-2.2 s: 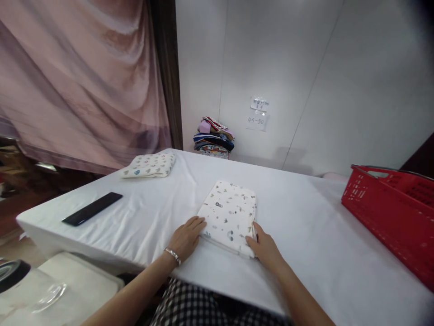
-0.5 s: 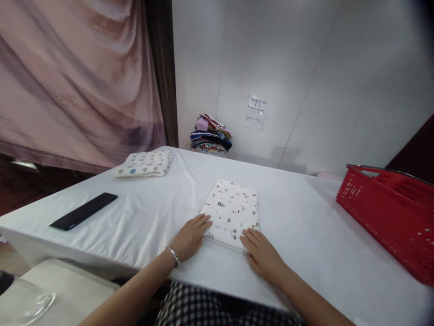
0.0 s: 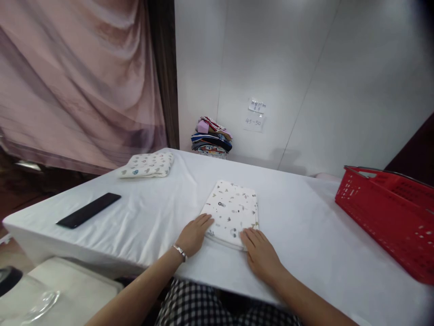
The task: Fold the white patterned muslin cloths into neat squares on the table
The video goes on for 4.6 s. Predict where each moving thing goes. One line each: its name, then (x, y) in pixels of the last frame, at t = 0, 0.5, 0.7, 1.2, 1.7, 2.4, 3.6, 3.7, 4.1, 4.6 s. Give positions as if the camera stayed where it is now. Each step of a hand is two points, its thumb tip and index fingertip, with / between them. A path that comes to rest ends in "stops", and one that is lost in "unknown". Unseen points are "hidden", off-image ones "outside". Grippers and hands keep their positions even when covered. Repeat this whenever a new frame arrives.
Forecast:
folded white muslin cloth with small dark print: (231, 213) (233, 215) (233, 215) (232, 214) (231, 214) (239, 218) (256, 233) (256, 233) (257, 230) (272, 164)
left hand: (198, 233)/(213, 220) (201, 244)/(216, 229) (209, 239)/(213, 228) (200, 236)/(212, 228) (197, 240)/(208, 228) (209, 252)/(225, 237) (245, 197)/(240, 197) (246, 197)/(241, 197) (254, 190)/(246, 191) (244, 153)/(245, 142)
right hand: (252, 250)/(240, 234) (262, 248)/(248, 237) (261, 249)/(247, 237) (256, 248)/(243, 236) (256, 248)/(244, 237) (280, 241)/(265, 233) (286, 232)/(284, 234) (287, 231)/(284, 233) (288, 224)/(282, 222) (304, 172)/(305, 159)

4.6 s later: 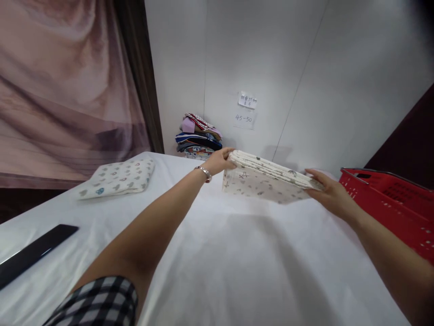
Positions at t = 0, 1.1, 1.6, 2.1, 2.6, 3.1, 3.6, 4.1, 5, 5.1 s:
folded white muslin cloth with small dark print: (270, 178) (243, 228) (243, 227) (245, 228) stops
left hand: (236, 167)/(237, 151) (217, 241)/(218, 234) (220, 236)/(222, 237) (218, 245)/(220, 246) (219, 247)/(220, 244) (219, 250)/(218, 251) (216, 252)/(220, 247) (213, 249)/(219, 244) (228, 235)/(226, 233) (235, 235)/(233, 225)
right hand: (308, 189)/(307, 171) (274, 250)/(268, 245) (274, 245)/(268, 243) (276, 256)/(269, 252) (276, 257)/(269, 252) (277, 260)/(271, 255) (279, 267)/(272, 254) (279, 265)/(272, 255) (277, 265)/(270, 257) (278, 266)/(270, 258)

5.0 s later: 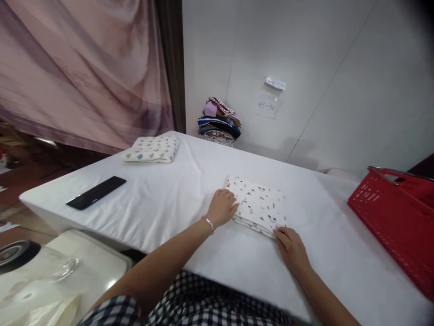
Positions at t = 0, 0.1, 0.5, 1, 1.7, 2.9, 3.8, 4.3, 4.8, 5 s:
left hand: (238, 205)/(237, 204) (244, 206)/(244, 199) (240, 209)/(238, 198) (243, 208)/(239, 198) (243, 197)/(237, 186) (243, 203)/(240, 193) (245, 219)/(245, 215) (243, 218)/(246, 218) (237, 220)/(239, 221) (241, 214)/(240, 215)
right hand: (279, 239)/(272, 232) (279, 239)/(273, 232) (274, 228)/(269, 224) (262, 210)/(264, 201) (265, 196)/(268, 189) (270, 225)/(269, 215) (268, 231)/(264, 223) (270, 231)/(265, 226) stops

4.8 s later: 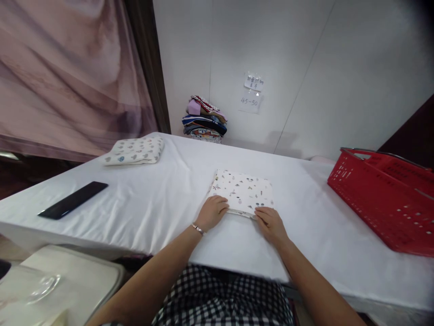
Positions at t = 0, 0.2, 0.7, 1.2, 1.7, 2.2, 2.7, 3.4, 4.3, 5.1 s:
left hand: (228, 208)/(230, 209) (230, 202)/(231, 204) (238, 215)/(238, 198) (225, 197)/(225, 193) (227, 195)/(223, 186) (223, 193)/(220, 184) (213, 190)/(211, 183) (213, 190)/(212, 183) (212, 191)/(211, 185) (213, 195)/(215, 187)
right hand: (258, 218)/(254, 213) (257, 217)/(253, 213) (244, 206)/(240, 199) (231, 217)/(231, 199) (257, 207)/(258, 197) (267, 201)/(271, 195) (267, 197)/(263, 201) (278, 211)/(281, 222) (271, 211)/(277, 221) (272, 210)/(280, 216)

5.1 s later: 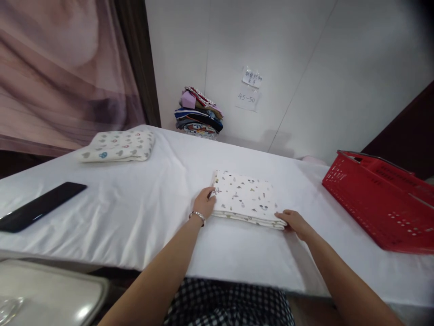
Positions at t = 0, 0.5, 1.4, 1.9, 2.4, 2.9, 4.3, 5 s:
left hand: (213, 197)/(215, 189) (212, 197)/(215, 189) (213, 196)/(215, 187) (211, 196)/(215, 188) (211, 197)/(213, 187) (211, 190)/(212, 188) (216, 181)/(216, 184) (213, 180)/(213, 183)
right hand: (275, 213)/(282, 219) (246, 201)/(247, 190) (216, 196)/(217, 185) (216, 190)/(216, 180) (219, 184)/(220, 176) stops

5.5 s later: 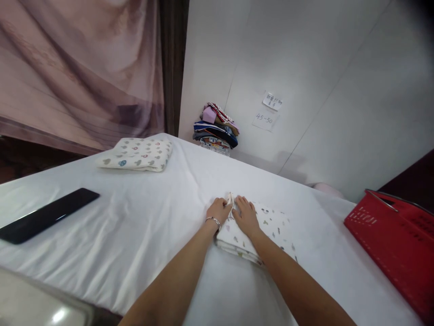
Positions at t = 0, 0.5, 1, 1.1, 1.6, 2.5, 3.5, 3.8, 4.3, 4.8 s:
folded white muslin cloth with small dark print: (258, 230) (258, 231) (258, 230) (258, 231) (258, 232) (257, 233) (261, 236) (260, 232) (263, 236) (264, 246)
left hand: (230, 205)/(227, 206) (234, 205)/(227, 205) (229, 204)/(228, 206) (228, 206)/(227, 208) (233, 206)/(227, 207) (231, 215)/(223, 211) (236, 221)/(228, 205) (238, 195)/(236, 182) (250, 233)/(248, 221) (239, 239)/(238, 232)
right hand: (234, 211)/(235, 199) (235, 210)/(234, 203) (234, 211)/(234, 200) (234, 211)/(233, 201) (234, 211)/(233, 201) (265, 213)/(266, 205) (269, 215)/(273, 208) (280, 223)/(281, 223) (288, 232)/(286, 234) unknown

